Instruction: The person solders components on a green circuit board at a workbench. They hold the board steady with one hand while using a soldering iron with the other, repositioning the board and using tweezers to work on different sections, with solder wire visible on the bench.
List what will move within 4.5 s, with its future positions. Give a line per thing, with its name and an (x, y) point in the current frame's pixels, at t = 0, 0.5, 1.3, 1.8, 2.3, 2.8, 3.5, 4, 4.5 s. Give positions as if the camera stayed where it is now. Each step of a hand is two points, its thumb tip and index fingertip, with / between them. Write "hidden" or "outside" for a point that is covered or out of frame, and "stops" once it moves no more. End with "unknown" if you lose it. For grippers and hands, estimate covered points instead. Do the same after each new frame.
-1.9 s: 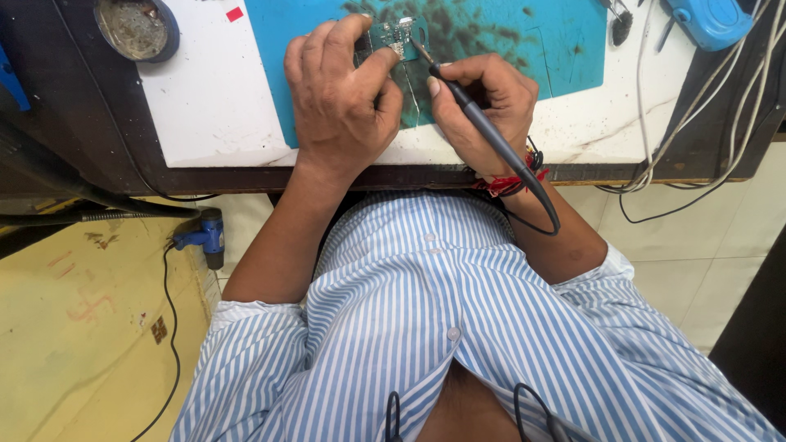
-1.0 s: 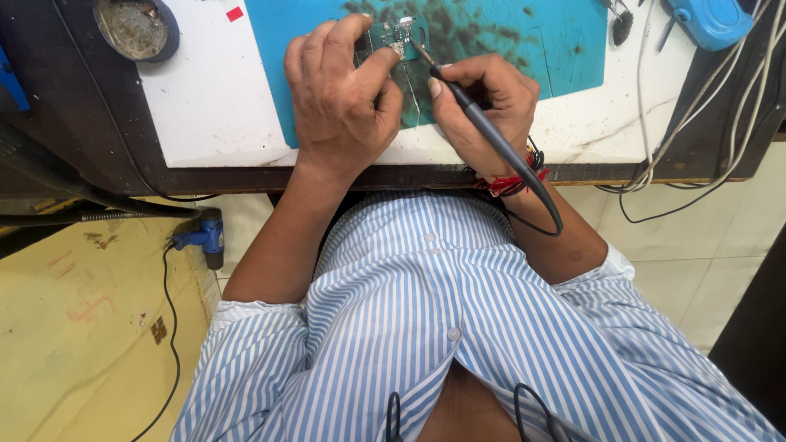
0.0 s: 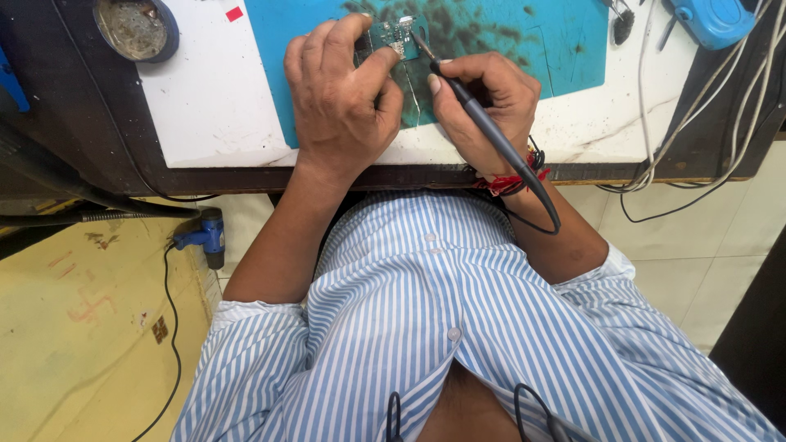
green circuit board: (393, 37) (393, 37) (385, 63) (388, 63) (395, 44) (399, 47) stops
soldering iron: (480, 118) (486, 125) (503, 117) (516, 112) (502, 118) (475, 135) stops
left hand: (379, 77)/(390, 51) (377, 77)/(389, 51) (402, 83)/(383, 25) (365, 83)/(374, 23) (372, 82)/(363, 22) (372, 76)/(364, 43) stops
right hand: (437, 78)/(446, 68) (441, 80)/(450, 71) (460, 70)/(476, 61) (476, 62)/(491, 51) (450, 77)/(463, 64) (420, 97)/(433, 87) stops

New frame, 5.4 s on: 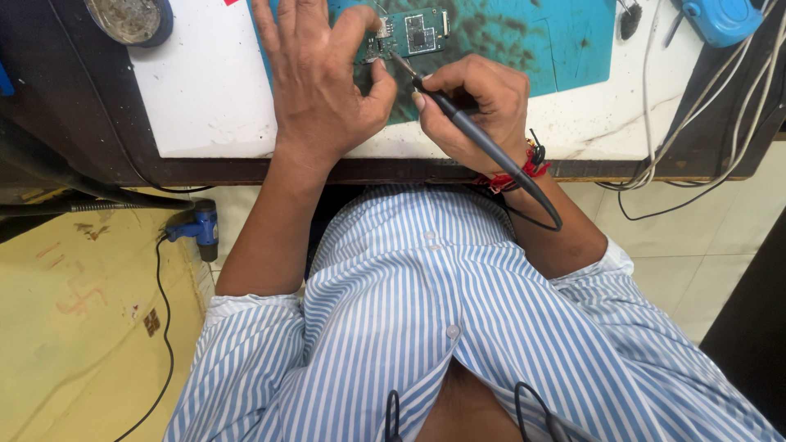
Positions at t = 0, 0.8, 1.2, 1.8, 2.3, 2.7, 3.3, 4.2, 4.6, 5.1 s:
left hand: (369, 70)/(366, 35) (369, 70)/(368, 34) (352, 62)/(368, 30) stops

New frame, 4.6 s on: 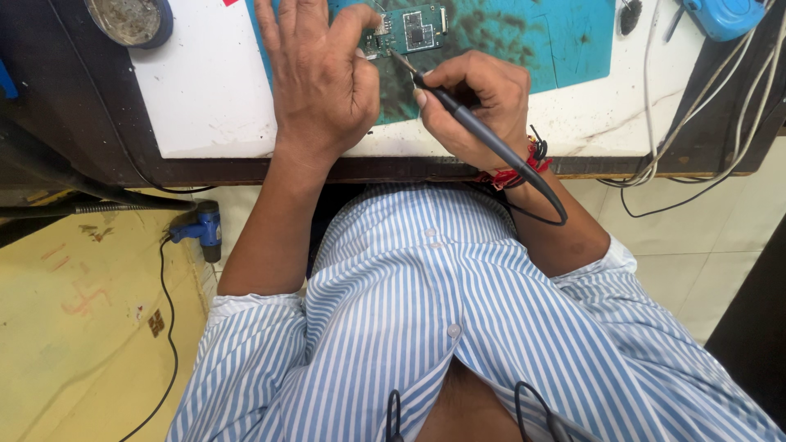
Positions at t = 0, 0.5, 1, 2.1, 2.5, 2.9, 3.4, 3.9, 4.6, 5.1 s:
soldering iron: (478, 128) (475, 130) (481, 130) (495, 126) (487, 126) stops
left hand: (352, 62)/(367, 21) (351, 63)/(366, 24) (351, 62)/(366, 25) (373, 74)/(374, 48) (368, 76)/(378, 52) (366, 74)/(379, 51) stops
right hand: (421, 93)/(433, 83) (420, 91)/(433, 81) (422, 93)/(436, 85) (447, 88)/(459, 75) (438, 91)/(450, 79) stops

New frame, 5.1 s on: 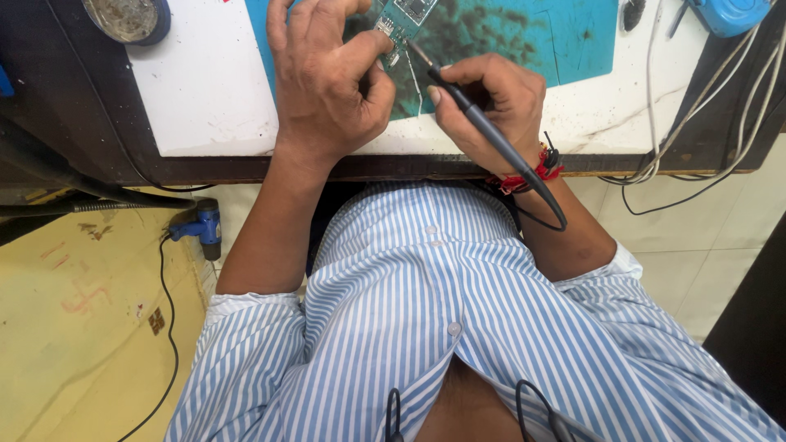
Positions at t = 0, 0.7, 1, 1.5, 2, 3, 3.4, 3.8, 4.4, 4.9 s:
green circuit board: (402, 21) (402, 22) (401, 22) (402, 22) (402, 21) (405, 17) (406, 14) (413, 14) (422, 51) (422, 49)
soldering iron: (484, 125) (481, 124) (479, 125) (479, 125) (480, 125) (480, 119) (489, 116) (506, 111) (508, 112) (500, 123)
left hand: (361, 69)/(377, 52) (362, 69)/(377, 51) (361, 69)/(377, 52) (361, 70)/(377, 52) (360, 70)/(377, 52) (375, 69)/(378, 49) (388, 66)/(377, 34) (390, 64)/(393, 13) (368, 72)/(394, 38) (383, 84)/(390, 57)
right hand: (435, 91)/(447, 77) (430, 90)/(443, 75) (429, 90)/(441, 74) (429, 92)/(441, 75) (428, 92)/(442, 75) (430, 85)/(444, 66) (442, 77)/(455, 58) (463, 63)/(480, 47) (465, 76)/(477, 60) (450, 83)/(461, 77)

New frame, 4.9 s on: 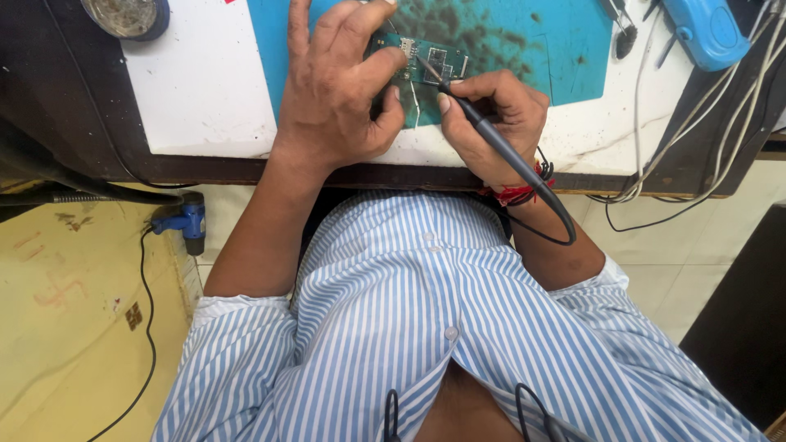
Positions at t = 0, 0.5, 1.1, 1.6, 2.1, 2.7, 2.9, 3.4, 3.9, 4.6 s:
soldering iron: (494, 138) (489, 139) (487, 139) (481, 142) (485, 141) (483, 139) (484, 139) (482, 140) (493, 139) (561, 97)
left hand: (380, 92)/(389, 66) (381, 91)/(391, 64) (379, 87)/(393, 64) (381, 90)/(394, 64) (381, 84)/(395, 66) (380, 85)/(394, 64) (380, 86)/(393, 66) (379, 85)/(391, 64) (385, 86)/(395, 58) (389, 74)/(383, 18)
right hand: (446, 96)/(458, 90) (442, 97)/(453, 90) (442, 97)/(452, 91) (438, 97)/(451, 94) (440, 95)/(453, 89) (440, 95)/(451, 88) (439, 95)/(452, 87) (438, 94)/(451, 86) (448, 90)/(461, 82) (558, 30)/(577, 11)

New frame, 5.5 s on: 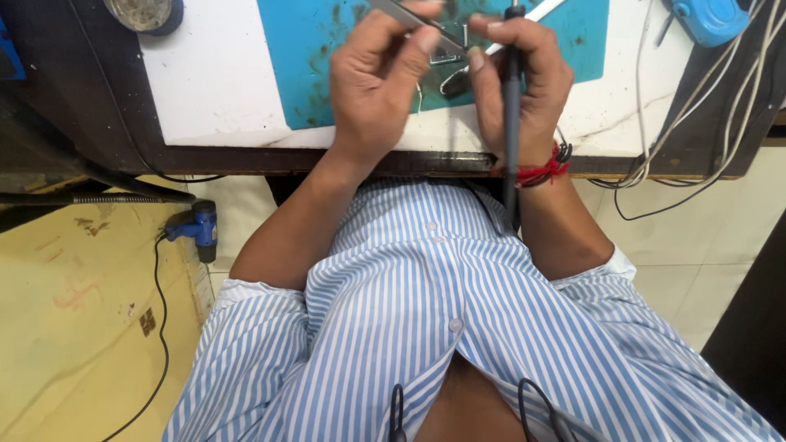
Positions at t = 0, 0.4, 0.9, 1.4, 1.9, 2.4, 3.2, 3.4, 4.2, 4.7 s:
green circuit board: (442, 41) (442, 41) (418, 40) stops
soldering iron: (512, 92) (558, 88) (513, 91) (469, 93) (481, 98) (488, 121) (484, 122) stops
metal tweezers: (415, 22) (361, 15) (357, 18) (340, 18) (334, 15) (341, 17) (345, 21) (345, 20) (339, 19) (346, 24)
white and pink toothbrush: (522, 22) (522, 31) (566, 22) (615, 12) stops
left hand: (427, 39)/(430, 16) (343, 20)/(350, 8) (369, 19)/(369, 10) (358, 20)/(356, 12) (373, 19)/(363, 9) (383, 22)/(373, 17) stops
right hand: (476, 55)/(492, 32) (556, 31)/(548, 15) unknown

